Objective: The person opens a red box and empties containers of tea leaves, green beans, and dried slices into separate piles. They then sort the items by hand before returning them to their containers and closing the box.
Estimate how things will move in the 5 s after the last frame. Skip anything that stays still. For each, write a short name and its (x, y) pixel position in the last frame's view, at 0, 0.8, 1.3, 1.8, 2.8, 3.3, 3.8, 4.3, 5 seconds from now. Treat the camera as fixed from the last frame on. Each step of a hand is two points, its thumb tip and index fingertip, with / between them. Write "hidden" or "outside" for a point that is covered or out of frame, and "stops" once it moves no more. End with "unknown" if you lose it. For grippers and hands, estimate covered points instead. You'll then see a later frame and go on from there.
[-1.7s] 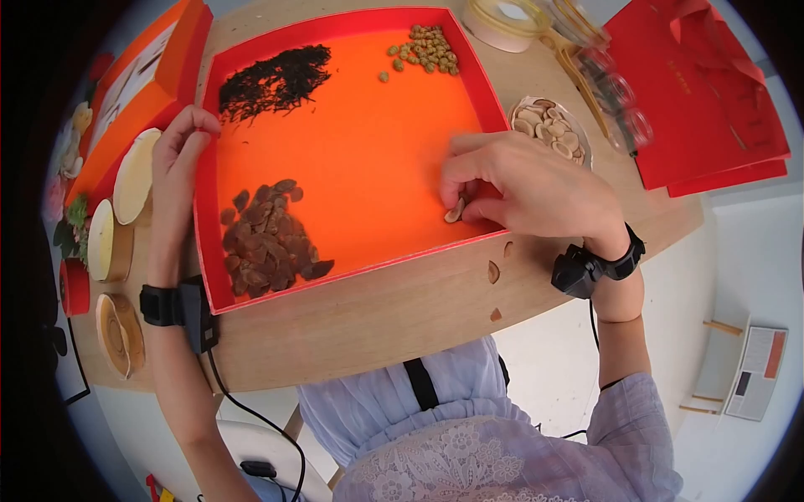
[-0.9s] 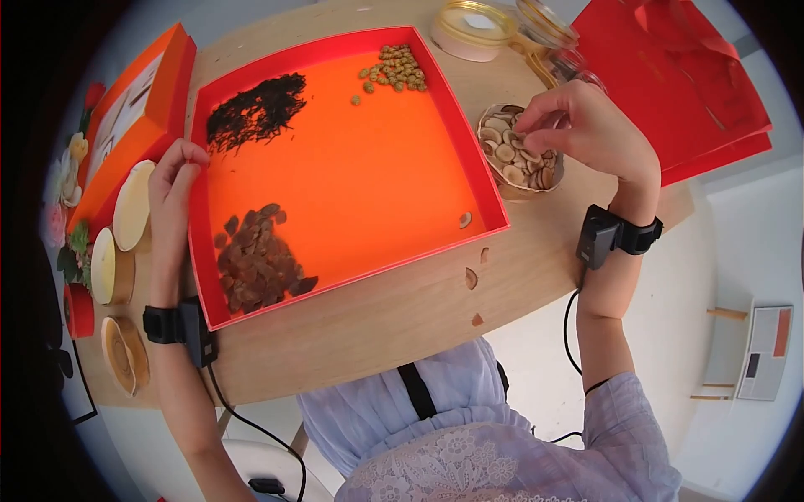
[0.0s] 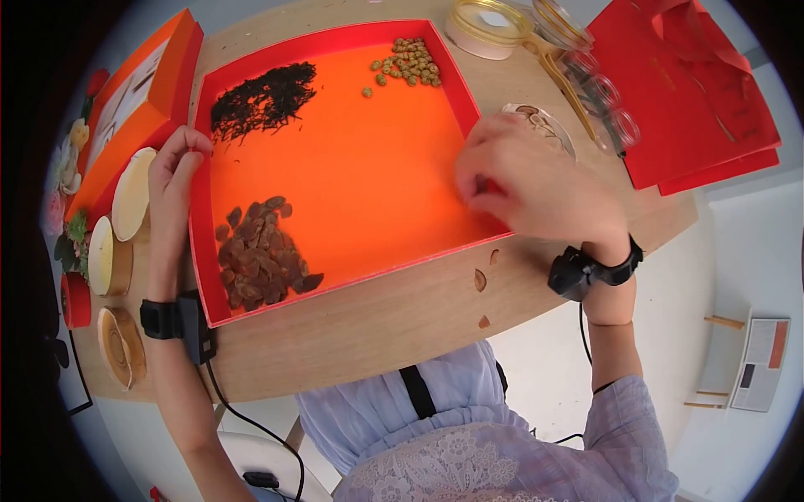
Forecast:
left hand: (196, 155)/(203, 154) (197, 152)/(205, 152) (198, 149)/(207, 131) (198, 147)/(198, 111) stops
right hand: (491, 201)/(491, 194) (483, 171)/(484, 162) (466, 152)/(464, 142) (525, 271)/(517, 257) (494, 341)/(481, 307) (503, 338)/(483, 328) (562, 204)/(556, 183) (554, 118)/(549, 112) (295, 213)/(295, 209)

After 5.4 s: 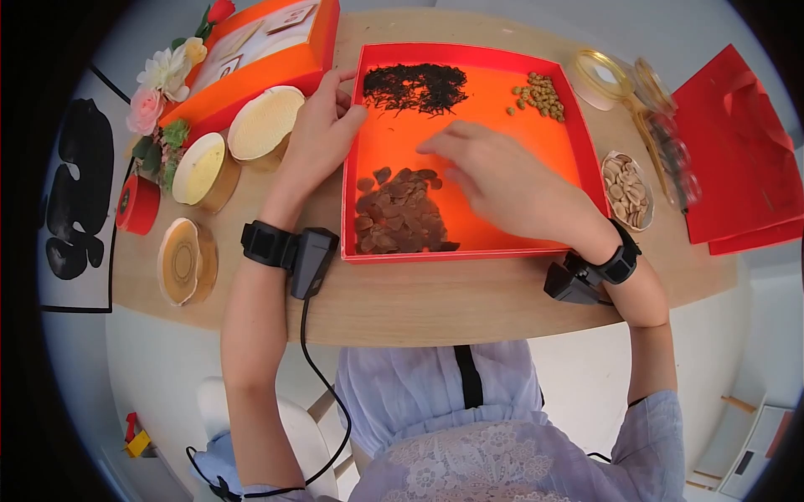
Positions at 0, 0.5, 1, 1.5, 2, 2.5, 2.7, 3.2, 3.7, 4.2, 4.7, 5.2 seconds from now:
large paper bowl with cream lining: (265, 125) (265, 125) (265, 125) (276, 123) (294, 165) (298, 188) (300, 188) (289, 192) stops
pile of brown dried slices: (400, 215) (397, 218) (386, 224) (395, 218) (401, 218) (399, 219) (393, 220) (412, 224) (425, 225) (416, 232) (414, 232) (423, 235)
left hand: (357, 107)/(357, 75) (357, 108)/(357, 74) (363, 108)/(361, 75) (251, 113)/(238, 101) (295, 162)/(285, 127) (290, 155)/(284, 147) (288, 154)/(283, 145) (395, 218)/(419, 167) (407, 244)/(439, 208) (411, 223)/(418, 215) (418, 220)/(427, 213) (425, 227)/(429, 219)
right hand: (456, 169)/(437, 154) (457, 190)/(412, 171) (411, 199)/(384, 187) (394, 212)/(396, 184) (419, 205)/(399, 181) (422, 231)/(400, 190) (415, 240)/(391, 192) (483, 136)/(477, 139) (545, 183)/(537, 176) (544, 187)/(533, 177) (541, 183)/(533, 174) (538, 184)/(531, 175)

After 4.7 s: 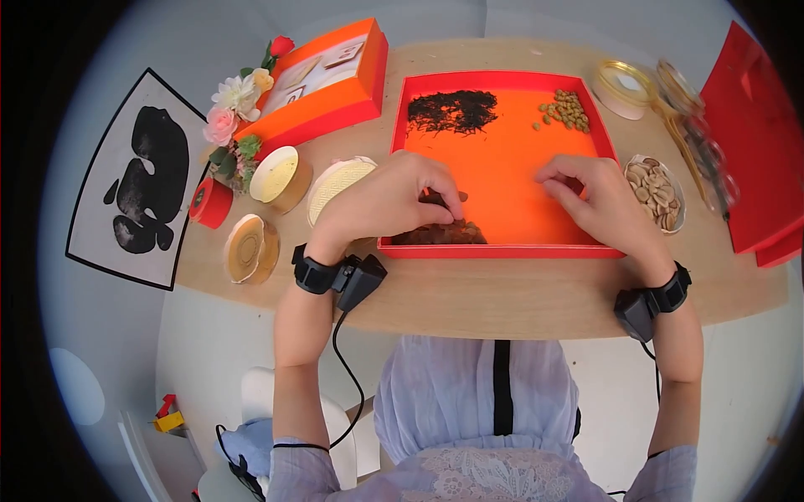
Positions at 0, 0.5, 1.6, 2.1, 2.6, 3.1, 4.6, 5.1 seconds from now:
large paper bowl with cream lining: (339, 187) (339, 187) (339, 187) (339, 187) (329, 160) (358, 176) (355, 165) (355, 165)
pile of brown dried slices: (441, 230) (449, 233) hidden (438, 227) (438, 227) (438, 227) (438, 227) (461, 229)
left hand: (444, 218)/(451, 213) (449, 225)/(454, 218) (443, 242)/(452, 231) (380, 193)/(366, 178) (388, 146)/(360, 141) (386, 138)/(375, 138) (482, 248)/(464, 208) (451, 234)/(453, 227)

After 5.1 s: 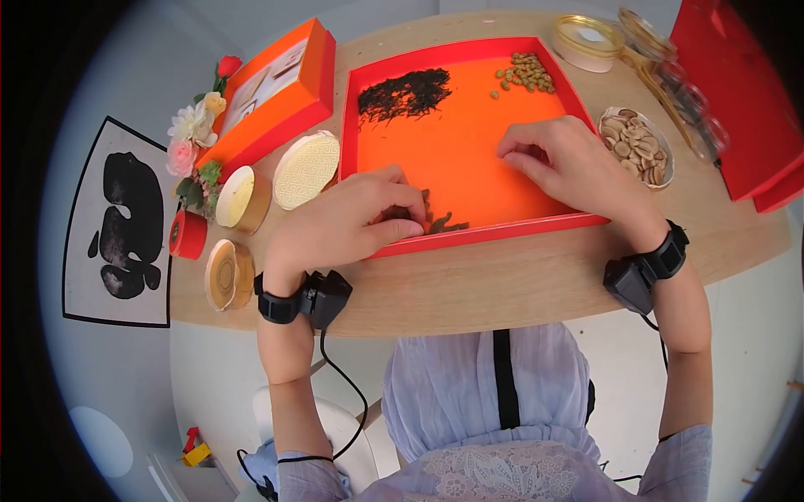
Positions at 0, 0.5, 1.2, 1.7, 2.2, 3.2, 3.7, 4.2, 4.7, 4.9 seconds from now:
pinch of brown dried slices: hidden hidden hidden hidden hidden hidden (396, 205) (396, 203) (395, 208) (320, 163)
pile of brown dried slices: (425, 218) (415, 216) (404, 220) stops
left hand: (411, 226)/(414, 218) (395, 225)/(406, 215) (328, 162)/(337, 153) (325, 145)/(334, 133) (423, 236)/(429, 230) (398, 232)/(411, 217) (401, 221)/(409, 209) (402, 219)/(410, 206) (398, 223)/(410, 209) (323, 171)/(327, 157)
right hand: (518, 157)/(515, 154) (511, 157)/(509, 153) (514, 156)/(511, 150) (521, 154)/(514, 151) (518, 158)/(515, 154) (519, 154)/(517, 150) (572, 101)/(576, 95) (572, 96)/(587, 100) (572, 100)/(579, 92) (572, 99)/(580, 92)

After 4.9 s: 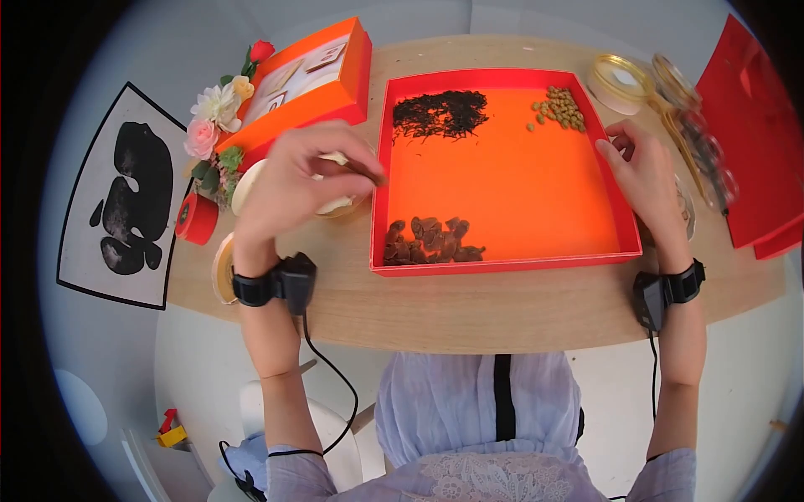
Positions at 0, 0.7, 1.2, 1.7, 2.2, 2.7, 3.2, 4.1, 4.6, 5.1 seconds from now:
pinch of brown dried slices: (367, 173) (329, 183) stops
pinch of brown dried slices: hidden hidden hidden hidden (438, 237) (339, 167) stops
pinch of brown dried slices: hidden hidden hidden hidden hidden hidden hidden (426, 242) (434, 226) (329, 165)
pile of brown dried slices: (430, 243) (430, 243) (446, 246) (439, 246) (446, 249) stops
left hand: (366, 181)/(373, 168) (394, 247)/(425, 203) (401, 257)/(464, 240) (415, 257)/(441, 254) (433, 244)/(442, 238) (329, 172)/(336, 164) (327, 152)/(335, 147) (412, 254)/(437, 224) (424, 227)/(435, 222) (323, 157)/(325, 154)

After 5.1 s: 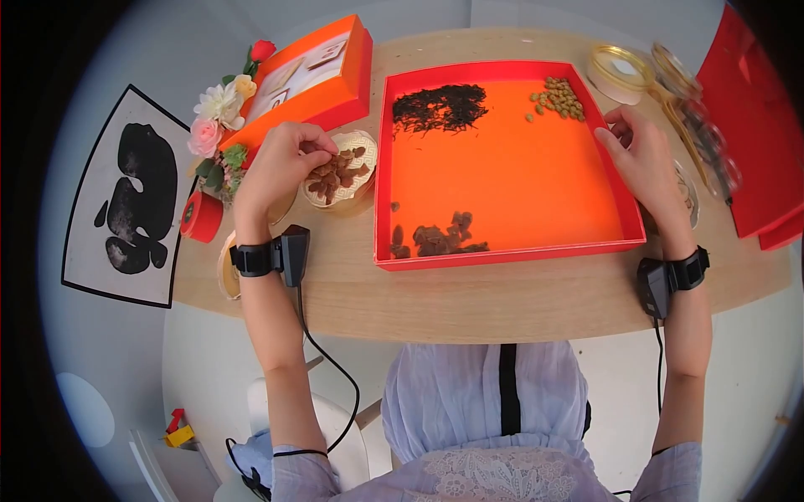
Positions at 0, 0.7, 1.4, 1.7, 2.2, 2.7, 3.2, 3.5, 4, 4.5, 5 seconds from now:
pile of brown dried slices: (440, 238) (440, 238) (440, 238) (440, 238) (440, 238) (468, 241) (463, 247) (459, 251) (452, 245) (440, 242) (432, 238)
left hand: (324, 151)/(326, 149) (407, 239)/(439, 207) (420, 202)/(418, 190) (441, 221)/(405, 223) (454, 243)/(430, 236) (472, 265)/(484, 221) (479, 298)/(501, 241) (472, 300)/(475, 250) (471, 282)/(465, 234) (456, 261)/(455, 252) (436, 255)/(452, 251)

